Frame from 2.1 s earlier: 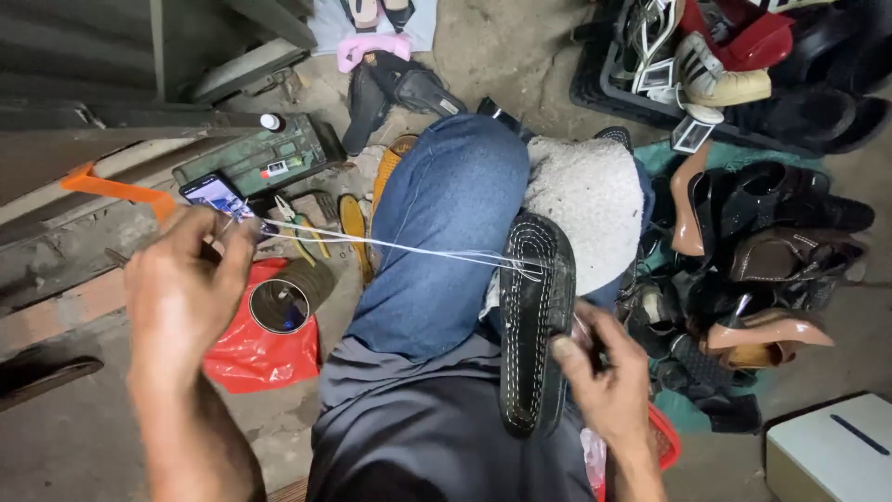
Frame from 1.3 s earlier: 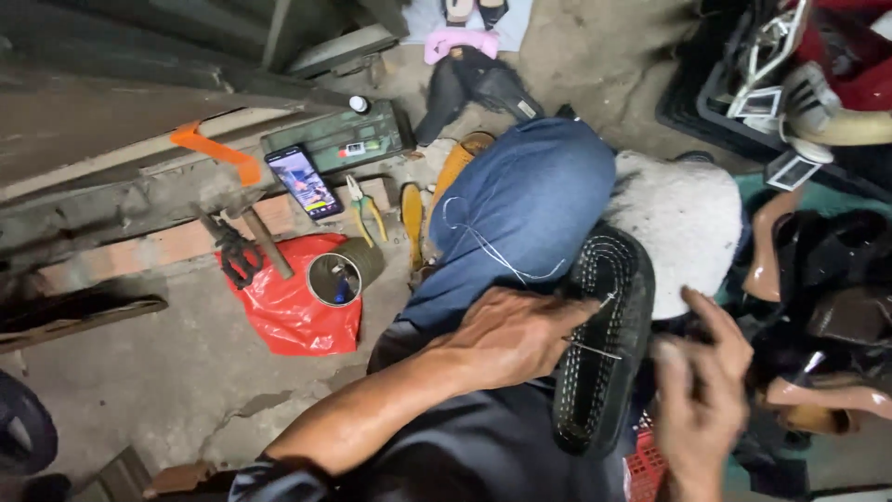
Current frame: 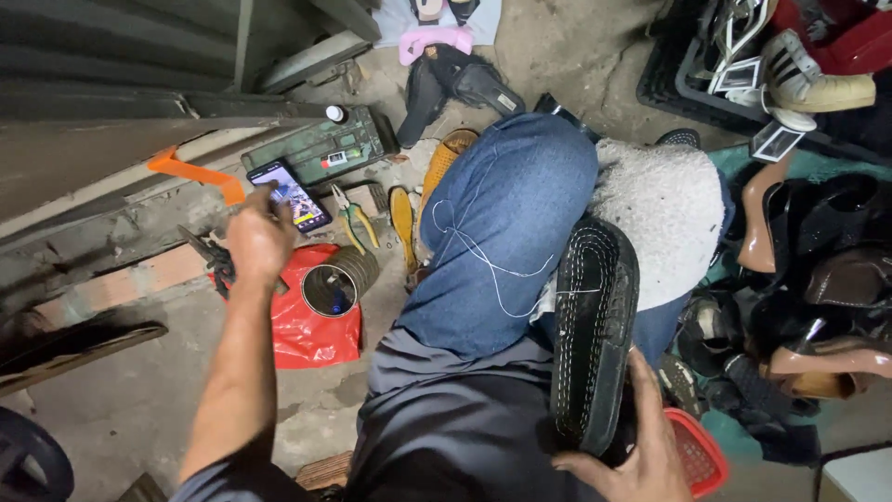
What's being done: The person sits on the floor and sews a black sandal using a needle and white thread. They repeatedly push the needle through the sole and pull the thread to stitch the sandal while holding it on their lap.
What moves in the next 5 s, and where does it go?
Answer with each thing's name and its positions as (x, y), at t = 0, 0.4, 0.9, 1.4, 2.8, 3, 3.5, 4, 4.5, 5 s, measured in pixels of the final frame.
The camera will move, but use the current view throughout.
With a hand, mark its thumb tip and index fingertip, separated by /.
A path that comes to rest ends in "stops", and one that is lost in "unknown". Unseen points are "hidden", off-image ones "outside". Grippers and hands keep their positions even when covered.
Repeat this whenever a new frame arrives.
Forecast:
black sandal with white stitching: (595, 337) (594, 334) (593, 335) (593, 336) (641, 321) (643, 320) (646, 315) (645, 312) (668, 320) (684, 322)
wooden-handled stitching needle (awl): (273, 212) (271, 211) (268, 210) (266, 208) (507, 298) (521, 299) (583, 297) (583, 303) (597, 304) (582, 310)
left hand: (282, 206)/(279, 184) (285, 202)/(243, 169) (284, 192)/(261, 181) (259, 194)/(258, 183) (540, 291)/(541, 279) (545, 295)/(551, 279) (601, 297)/(611, 271) (604, 305)/(614, 296) (616, 311)/(618, 297) (563, 340)/(600, 294)
right hand: (556, 455)/(637, 351) (549, 446)/(633, 346) (546, 443)/(639, 349) (549, 449)/(634, 349) (718, 400)/(696, 342) (722, 394)/(686, 354) (725, 386)/(673, 360) (726, 396)/(706, 417) (661, 348)/(684, 333) (709, 370)/(711, 357)

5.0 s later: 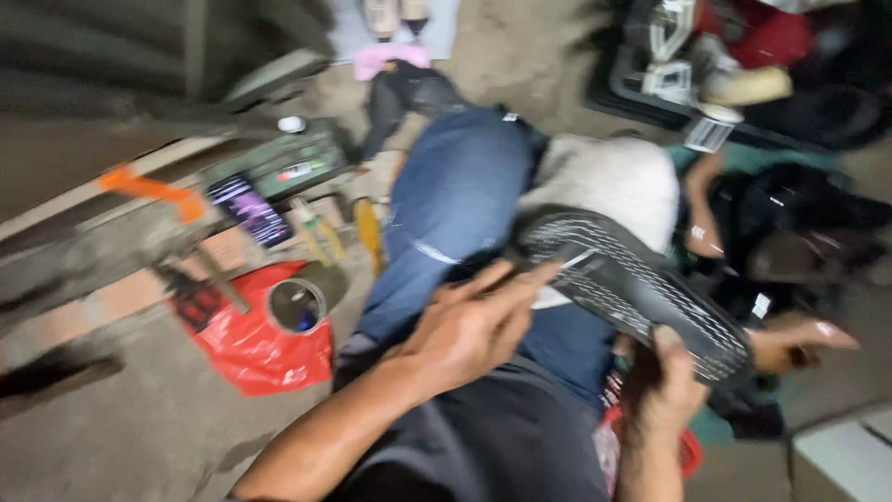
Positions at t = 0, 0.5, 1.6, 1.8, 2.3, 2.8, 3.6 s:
black sandal with white stitching: (634, 290) (631, 297) (612, 311) (613, 312) (619, 306) (651, 293) (814, 303)
wooden-handled stitching needle (awl): (537, 282) (555, 277) (528, 262) (542, 256) (553, 261) (583, 286) (583, 286)
white towel: (606, 195) (606, 195) (606, 195) (606, 195) (606, 195) (606, 195) (582, 217)
left hand: (521, 313)/(551, 263) (546, 298)/(588, 277) (536, 288)/(579, 263) (532, 270)/(593, 261) (547, 280)/(598, 260) (550, 355)/(534, 352) (598, 278)/(609, 257)
right hand: (660, 332)/(661, 321) (657, 340)/(665, 319) (604, 355)/(642, 312) (593, 349)/(645, 316) (614, 343)/(667, 312) (664, 330)/(701, 297) (853, 378)/(868, 310)

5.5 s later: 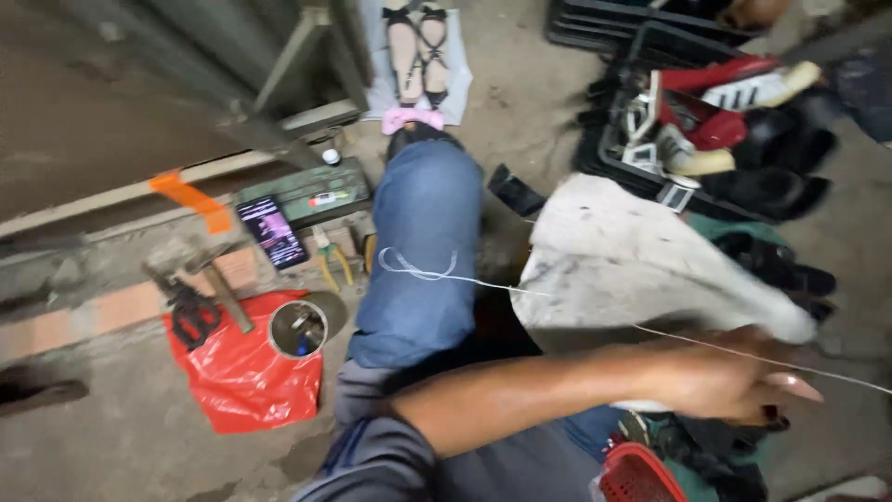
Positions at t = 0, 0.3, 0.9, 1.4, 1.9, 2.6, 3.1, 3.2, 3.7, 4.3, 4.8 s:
black sandal with white stitching: hidden (786, 362) (647, 289) (629, 280) (621, 291) (630, 287) (657, 287) (666, 283) (621, 286) (558, 319) (534, 324)
wooden-handled stitching needle (awl): (586, 289) (586, 289) (586, 289) (586, 289) (569, 284) (577, 255) (577, 255) (577, 255) (577, 255) (492, 276) (474, 280)
white thread: (467, 279) (467, 279) (467, 279) (467, 279) (467, 279) (452, 266) (469, 264) (475, 264) (435, 286) (418, 275) (424, 276)
white towel: (641, 276) (614, 290) (606, 263) (583, 263) stops
left hand: (772, 391)/(826, 353) (591, 376)/(603, 346) (565, 333)/(586, 325) (573, 363)/(585, 351) (593, 303)/(588, 284) (530, 268)/(546, 243) (545, 276)/(552, 252) (542, 295)/(559, 295) (276, 293)/(269, 303) (506, 286)/(510, 281) (500, 300)/(517, 292)

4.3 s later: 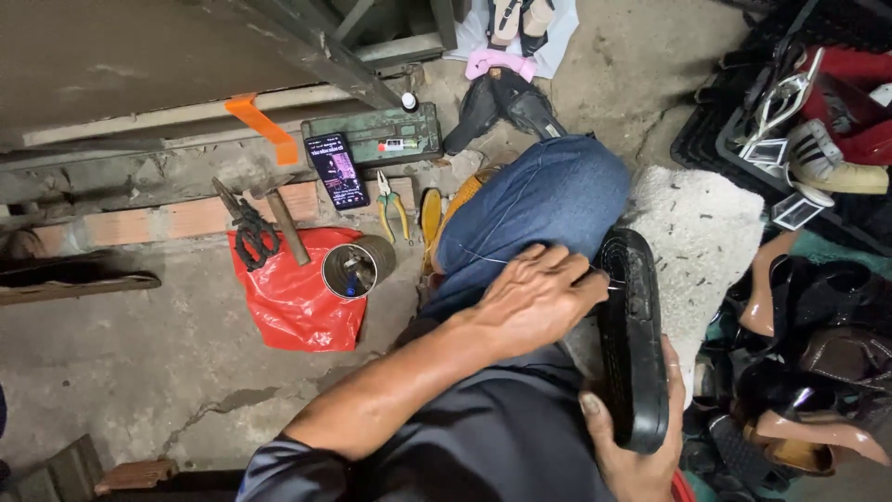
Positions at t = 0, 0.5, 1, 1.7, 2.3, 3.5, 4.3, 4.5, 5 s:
black sandal with white stitching: (634, 339) (605, 338) (603, 333) (607, 332) (611, 330) (615, 322) (617, 328) stops
wooden-handled stitching needle (awl): (574, 283) (550, 279) (543, 277) (545, 272) (576, 277) (581, 278) (597, 273) (595, 296) (519, 292)
white thread: (488, 258) (492, 257) (495, 256) (486, 254) (495, 253) (578, 263) (600, 282) (604, 291) (548, 289)
left hand: (583, 292)/(590, 287) (571, 302)/(593, 298) (572, 310)/(590, 297) (584, 298)/(598, 294) (608, 323)/(586, 299) (585, 299)/(582, 282) (591, 298)/(605, 280) (569, 304)/(610, 281) (510, 315)/(512, 312)
right hand: (587, 399)/(668, 347) (809, 369)/(797, 387) (653, 340)/(650, 328) (640, 331)/(650, 300) (657, 338)/(647, 321) (654, 380)/(670, 363) (617, 367)/(641, 330) stops

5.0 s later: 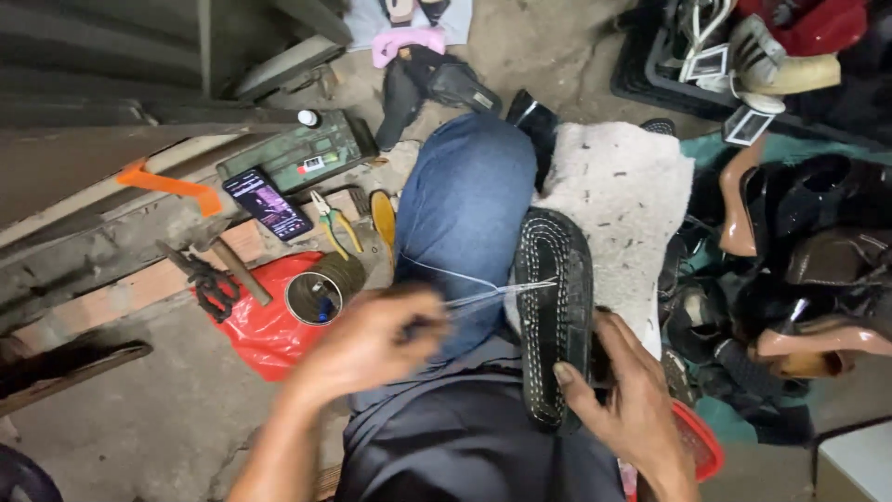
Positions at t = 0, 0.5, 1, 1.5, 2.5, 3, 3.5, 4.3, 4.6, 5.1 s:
black sandal with white stitching: (556, 321) (552, 317) (555, 326) (552, 325) (574, 326) (625, 298) (621, 295) (611, 313) (594, 315) (582, 316)
wooden-handled stitching needle (awl): (415, 328) (246, 286) (488, 316) (491, 327) (509, 316) (509, 289) (541, 289) (522, 288) (510, 269) (498, 278)
white thread: (481, 290) (454, 281) (516, 293) (439, 289) (421, 276) stops
left hand: (436, 335)/(438, 331) (261, 285)/(243, 285) (495, 316)/(516, 284) (492, 330)/(534, 287) (520, 323)/(553, 288) (512, 315)/(538, 277) (520, 319)/(560, 277) (511, 312)/(560, 276) (524, 300)/(569, 267) (506, 292)/(545, 272)
right hand: (564, 365)/(583, 317) (557, 367)/(580, 305) (669, 341)/(671, 350) (593, 330)/(594, 322) (586, 438)/(635, 360) (650, 335)/(664, 324) (649, 332)/(661, 320) (614, 352)/(629, 331) (584, 363)/(632, 328) (566, 389)/(607, 324)

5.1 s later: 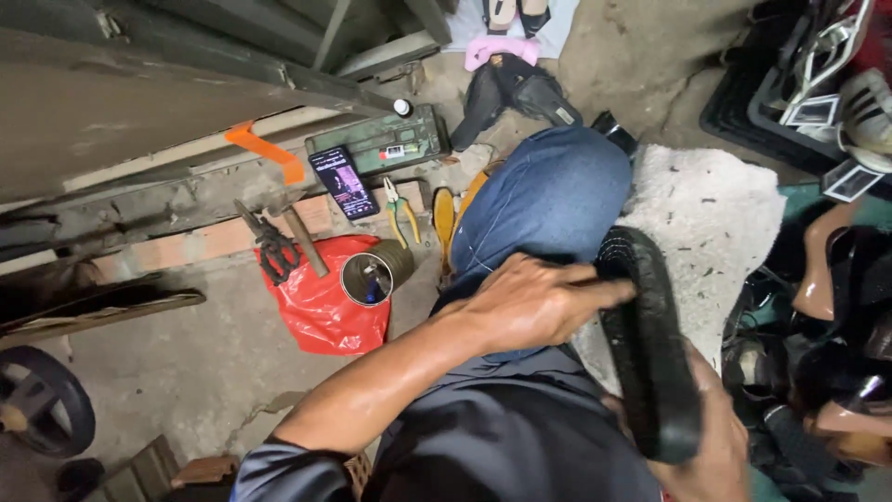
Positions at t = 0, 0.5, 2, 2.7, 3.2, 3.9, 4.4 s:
black sandal with white stitching: (649, 342) (619, 346) (614, 343) (618, 345) stops
wooden-handled stitching needle (awl): (574, 286) (553, 290) (462, 296) (558, 321) (559, 321) (406, 288) (340, 254)
white thread: (477, 259) (477, 259) (547, 303) (596, 297) (586, 309) (518, 294) (517, 286)
left hand: (580, 301)/(626, 288) (582, 314)/(589, 312) (548, 342)/(478, 310) (569, 325)/(600, 291) (586, 325)/(572, 322) (439, 286)/(444, 280) (367, 237)/(357, 241)
right hand: (622, 412)/(676, 355) (647, 335)/(665, 304) (656, 351)/(674, 307) (700, 466)/(700, 446) (588, 447)/(655, 336) (612, 448)/(661, 346) (610, 449)/(655, 347)

